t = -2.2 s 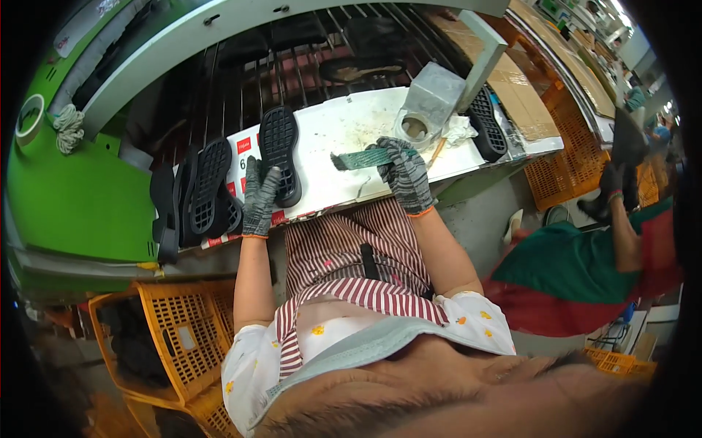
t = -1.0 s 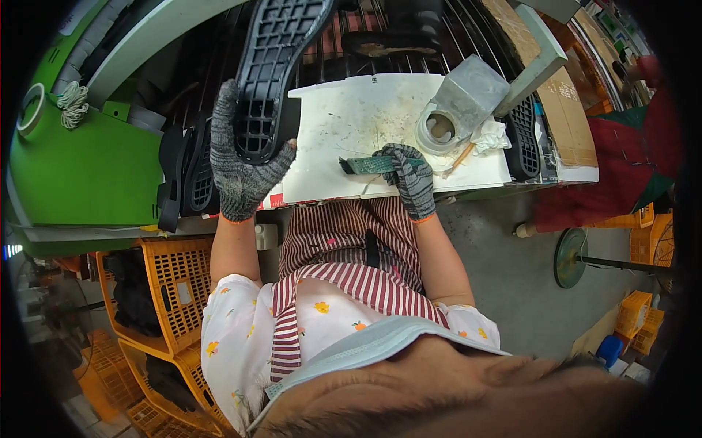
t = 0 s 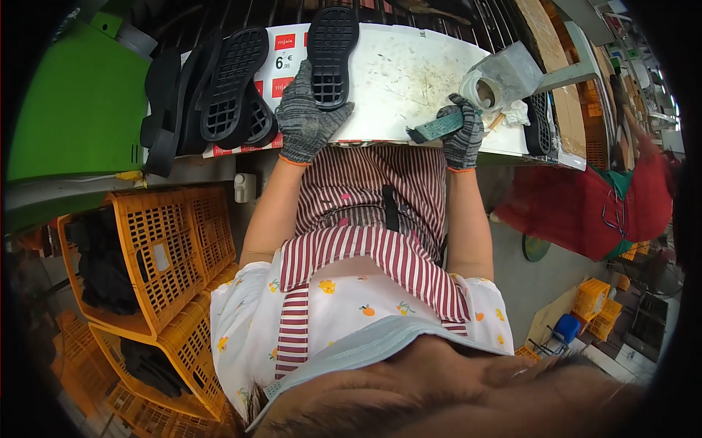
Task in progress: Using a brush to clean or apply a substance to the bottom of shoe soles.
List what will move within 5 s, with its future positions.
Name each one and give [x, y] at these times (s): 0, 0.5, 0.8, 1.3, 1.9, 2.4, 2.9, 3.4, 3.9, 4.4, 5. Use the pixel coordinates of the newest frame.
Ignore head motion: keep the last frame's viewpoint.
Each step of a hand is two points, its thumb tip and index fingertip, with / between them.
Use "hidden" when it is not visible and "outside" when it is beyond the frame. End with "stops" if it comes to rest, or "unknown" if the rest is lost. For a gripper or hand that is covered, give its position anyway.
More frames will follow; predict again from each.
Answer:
black grid-patterned shoe sole: [331, 57] [332, 57] [331, 57] [330, 56] [329, 56] [329, 58] outside hidden hidden hidden hidden
green-handled brush: [437, 128] [441, 128] [433, 126] [430, 126] [423, 124] [427, 128] [427, 129] [431, 132] [432, 134] [427, 128] [425, 131]
left hand: [352, 107]/[309, 66] [349, 110]/[309, 67] [349, 109]/[310, 68] [338, 103]/[310, 71] [336, 99]/[305, 65] [326, 105]/[297, 73] [421, 59]/outside unknown
right hand: [467, 106]/[452, 98] [468, 103]/[454, 98] [464, 103]/[450, 98] [459, 104]/[445, 97] [451, 100]/[438, 94] [454, 106]/[441, 98] [456, 108]/[440, 100] [458, 110]/[446, 101] [456, 107]/[441, 103] stops

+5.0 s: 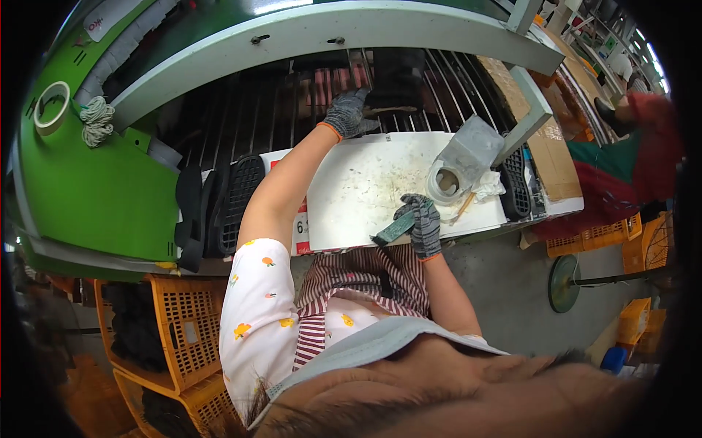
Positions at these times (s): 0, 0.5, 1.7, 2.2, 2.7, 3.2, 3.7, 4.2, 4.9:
green-handled brush: [395, 229] [392, 235] [394, 231] [396, 223] [394, 224] [400, 223] [473, 196] [468, 184] [457, 185]
black grid-patterned shoe sole: [201, 224] [201, 224] [201, 224] [201, 222] [202, 220] [192, 218] [261, 234] [306, 220] [309, 221]
black ankle boot upper: [393, 88] [395, 91] [278, 99] [271, 110] [261, 127] stops
left hand: [375, 118]/[369, 85] [394, 107]/[388, 77] [305, 112]/[299, 96] [302, 148]/[291, 116] [199, 237]/[179, 234] [179, 230]/[182, 229] [253, 255]/[280, 203] [333, 254]/[337, 211] [344, 259]/[341, 215]
right hand: [415, 203]/[404, 199] [416, 208]/[406, 207] [415, 204]/[405, 202] [415, 198]/[406, 194] [417, 198]/[407, 194] [427, 199]/[416, 193] [500, 196]/[494, 190] [487, 183]/[485, 176] [462, 183]/[466, 182]

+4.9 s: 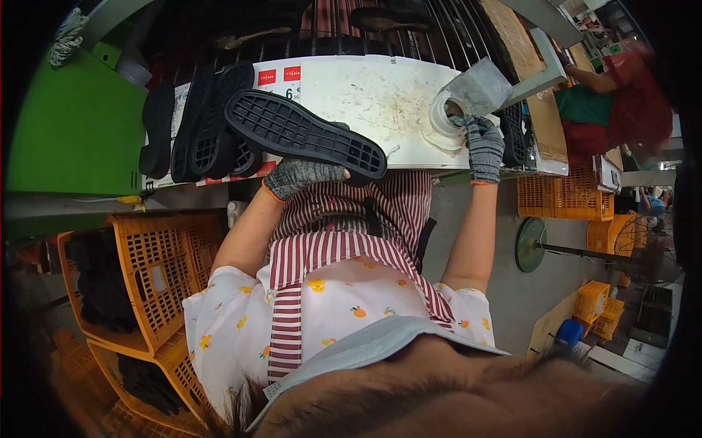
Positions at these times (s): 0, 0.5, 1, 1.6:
green-handled brush: [461, 120] [458, 120] [467, 118] [469, 132]
black grid-patterned shoe sole: [305, 135] [302, 131] [302, 125] [323, 116]
left hand: [346, 179]/[342, 130] [353, 173]/[346, 123] [352, 156]/[351, 130] [381, 135]/[368, 90]
right hand: [468, 119]/[470, 119] [466, 117]/[468, 121] [469, 115]/[470, 122] [481, 133]/[478, 135]

